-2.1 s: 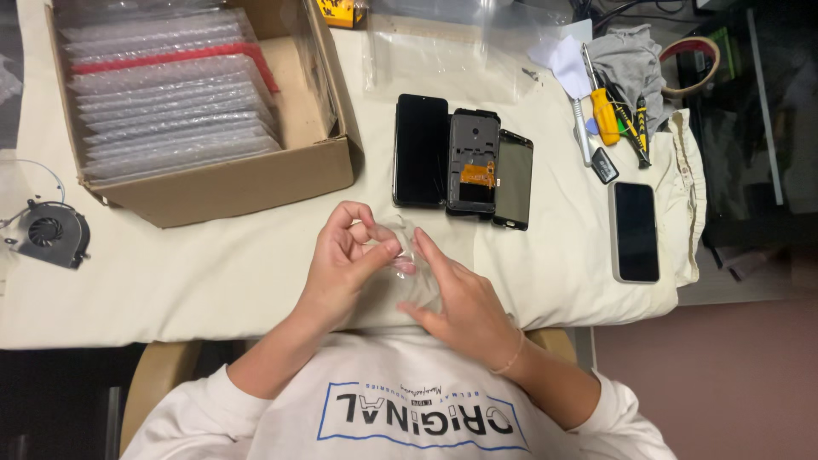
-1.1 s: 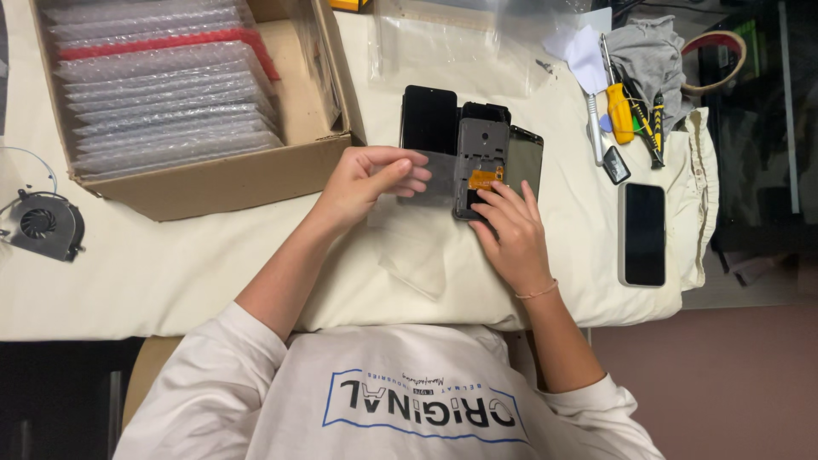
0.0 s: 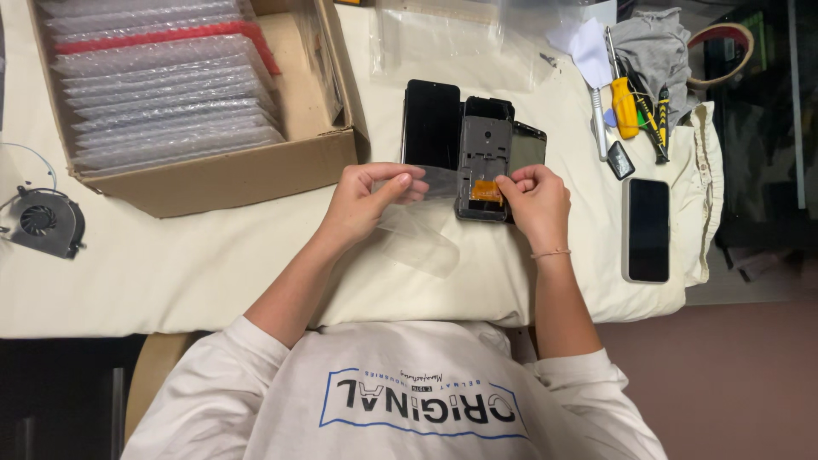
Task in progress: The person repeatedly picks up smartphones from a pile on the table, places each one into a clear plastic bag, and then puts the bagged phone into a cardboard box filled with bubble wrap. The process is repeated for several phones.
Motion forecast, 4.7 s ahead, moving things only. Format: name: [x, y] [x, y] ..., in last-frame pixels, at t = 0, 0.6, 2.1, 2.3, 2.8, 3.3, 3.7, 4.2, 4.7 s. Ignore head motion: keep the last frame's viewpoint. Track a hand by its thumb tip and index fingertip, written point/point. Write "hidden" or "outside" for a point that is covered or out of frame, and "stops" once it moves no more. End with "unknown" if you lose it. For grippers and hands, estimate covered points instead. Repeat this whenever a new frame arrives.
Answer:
gray phone frame with orange flex cable: [484, 166] [496, 172] [533, 157] [526, 158] [525, 155] [508, 171] [491, 189] [459, 196] [432, 204]
clear plastic bag: [421, 221] [427, 220] [430, 229] [429, 233] [419, 242] [413, 250] [408, 254] [406, 250] [404, 247]
left hand: [409, 177]/[422, 171] [415, 173]/[429, 170] [436, 182]/[444, 167] [445, 194]/[451, 172] [442, 212]/[452, 182] [446, 202]/[453, 182] [450, 211]/[461, 195] [442, 194]/[451, 183] [433, 188]/[442, 169]
right hand: [499, 182]/[512, 183] [519, 179]/[525, 181] [562, 144]/[568, 127] [536, 149]/[545, 122] [544, 136]/[550, 117] [520, 154]/[523, 135] [497, 182]/[485, 165] [466, 177]/[465, 150] [442, 192]/[431, 166]

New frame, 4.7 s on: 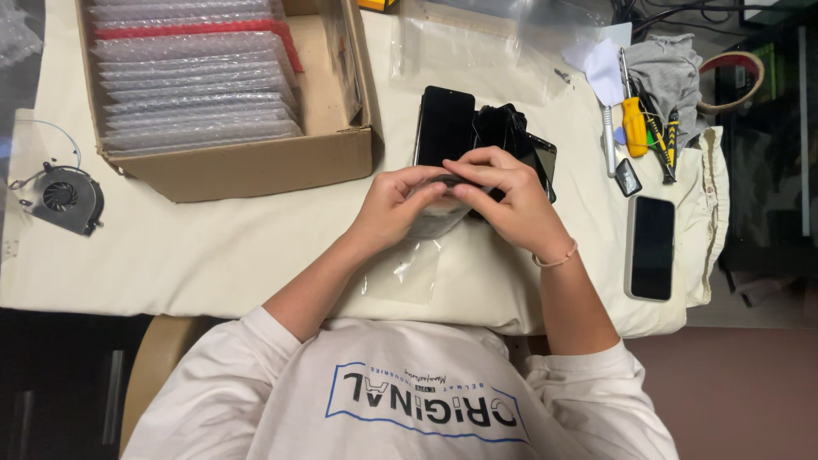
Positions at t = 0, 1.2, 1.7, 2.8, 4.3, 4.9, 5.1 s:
gray phone frame with orange flex cable: [447, 199] [440, 221] [428, 228] [438, 209] hidden [340, 63] [340, 63]
clear plastic bag: [415, 243] [442, 209] [441, 189] [436, 212] hidden [340, 57] [340, 57]
left hand: [447, 186]/[457, 169] [435, 197]/[466, 184] [397, 213]/[386, 170] [398, 188]/[409, 194] [358, 195]/[369, 181] [419, 222]/[427, 209] [434, 225]/[442, 211]
right hand: [456, 191]/[447, 165] [466, 226]/[464, 216] [468, 202]/[490, 174] [441, 214]/[466, 235] outside [504, 36]/[517, 12] [531, 68]/[533, 47]

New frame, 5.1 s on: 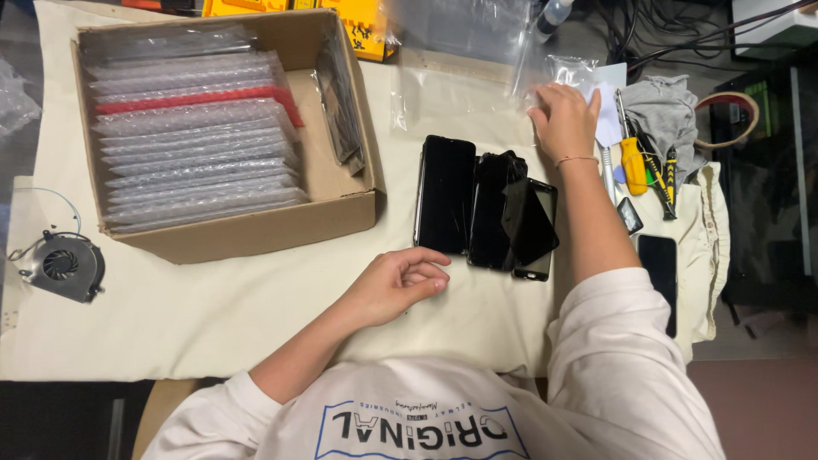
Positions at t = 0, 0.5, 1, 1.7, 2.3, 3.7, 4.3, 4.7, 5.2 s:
cracked black phone screen with orange ribbon: [524, 210] [524, 210] [524, 210] [524, 210] [524, 210] [528, 207] [565, 231] [546, 223] [542, 234]
clear plastic bag: [565, 77] [545, 67] [546, 103] [510, 280] [466, 290] [441, 276] [446, 286] [445, 309] [437, 310]
left hand: [443, 284]/[450, 267] [449, 284]/[454, 267] [458, 284]/[430, 208] [404, 285]/[413, 271] [383, 292]/[381, 283] [425, 215]/[441, 209] [453, 247]/[462, 232] [461, 261]/[470, 244] [452, 264]/[462, 247]
right hand: [532, 111]/[532, 90] [558, 49]/[562, 56] [514, 144]/[503, 132] [535, 251]/[528, 249] [552, 261]/[555, 247] [539, 236]/[561, 228] [626, 221]/[633, 216] [609, 214]/[614, 210] [600, 216]/[606, 210]

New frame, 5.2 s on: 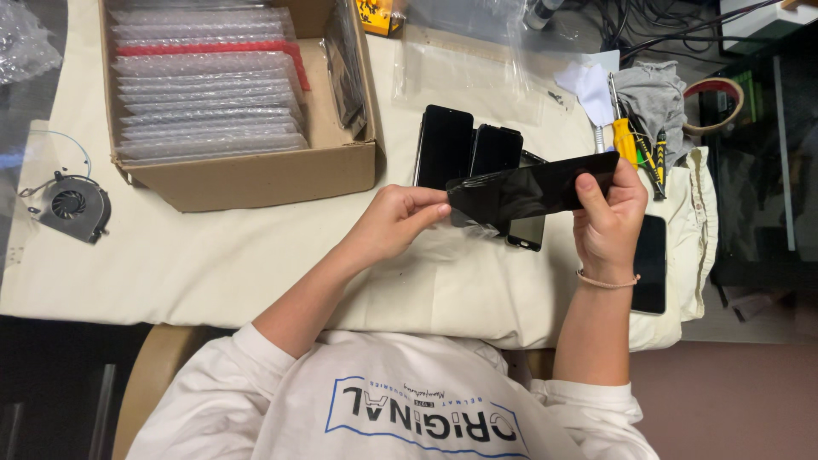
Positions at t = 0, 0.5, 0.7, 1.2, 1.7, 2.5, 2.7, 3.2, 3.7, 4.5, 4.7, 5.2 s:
cracked black phone screen with orange ribbon: [532, 190] [527, 189] [530, 193] [547, 198] [526, 206] [468, 214] [462, 205] [460, 209] [446, 225] [453, 272] [448, 247] [465, 234]
clear plastic bag: [428, 256] [416, 261] [424, 254] [409, 253] [410, 257] [423, 252] [428, 243] [431, 241] [431, 250] [452, 288] [450, 265] [450, 247]
left hand: [444, 210]/[455, 196] [445, 211]/[457, 188] [448, 210]/[457, 172] [434, 197]/[453, 191] [438, 200]/[453, 188] [450, 203]/[453, 175] [436, 193]/[432, 166] [442, 201]/[439, 172] [424, 241]/[434, 200] [438, 255]/[462, 257] [435, 246]/[441, 241] [432, 263]/[444, 236]
right hand: [587, 174]/[593, 169] [579, 174]/[582, 168] [583, 179]/[588, 175] [601, 186]/[607, 182] [578, 193]/[585, 187] [476, 212]/[476, 182] [476, 215]/[502, 171] [488, 208]/[502, 186] [464, 238]/[463, 223] [515, 271]/[512, 266] [518, 245]/[512, 219] [512, 216]/[508, 195]

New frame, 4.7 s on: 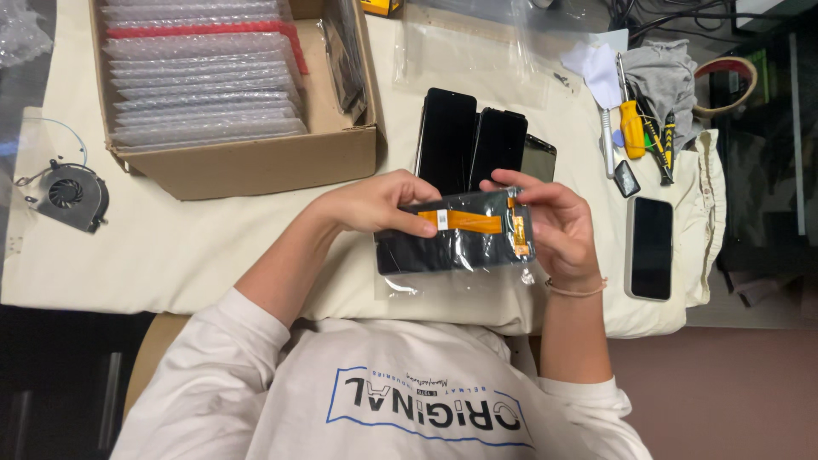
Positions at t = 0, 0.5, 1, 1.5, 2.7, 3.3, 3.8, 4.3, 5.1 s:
cracked black phone screen with orange ribbon: [454, 233] [467, 219] [503, 203] [527, 175] [506, 166] [467, 189] [462, 197] [451, 204] [454, 216]
clear plastic bag: [455, 252] [455, 233] [460, 239] [440, 250] [451, 232] [442, 227] [446, 218] [441, 223] [456, 218]
left hand: [439, 233]/[445, 228] [436, 250]/[448, 222] [467, 248]/[473, 229] [462, 246]/[482, 217] [466, 186]/[474, 166] [458, 185]/[465, 164] [444, 187]/[447, 169] [424, 180]/[424, 175] [445, 193]/[461, 183]
right hand: [525, 231]/[519, 204] [518, 201]/[514, 180] [540, 170]/[551, 142] [521, 161]/[543, 150] [508, 184]/[525, 146] [495, 183]/[502, 174] [478, 205]/[505, 174] [453, 207]/[457, 210] [468, 219]/[514, 157]

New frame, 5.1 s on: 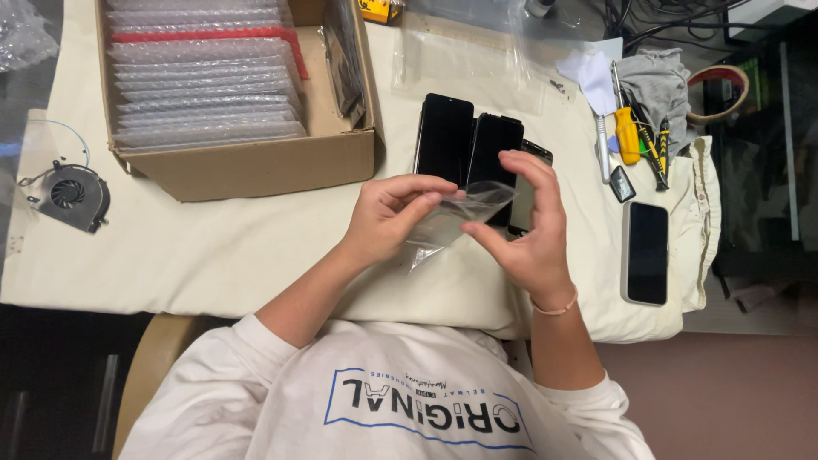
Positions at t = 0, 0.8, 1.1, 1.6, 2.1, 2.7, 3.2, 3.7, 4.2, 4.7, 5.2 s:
cracked black phone screen with orange ribbon: [447, 217] [444, 219] [450, 216] [442, 217] [397, 194] [341, 53] [343, 72] [344, 62] stops
clear plastic bag: [450, 220] [448, 219] [460, 190] [442, 217] [404, 192] [340, 47] [342, 69] [344, 57] stops
clear plastic bag: hidden hidden hidden hidden hidden hidden hidden [569, 53] outside [473, 138] [452, 243]
left hand: [439, 195]/[454, 185] [435, 227]/[420, 130] [424, 210]/[420, 168] [424, 224]/[432, 214] [376, 173]/[380, 159] [369, 205]/[379, 188] [374, 203]/[383, 187] [373, 208]/[385, 190] [380, 208]/[391, 191] [432, 192]/[398, 94] [442, 190]/[448, 180]
right hand: [461, 221]/[506, 161] [462, 227]/[468, 216] [483, 199]/[503, 169] [472, 225]/[465, 169] [426, 190]/[424, 191] [349, 16]/[352, 12] [364, 23]/[346, 32] [564, 54]/[585, 45] [597, 13]/[597, 3] [504, 134]/[503, 121] [477, 225]/[480, 193]

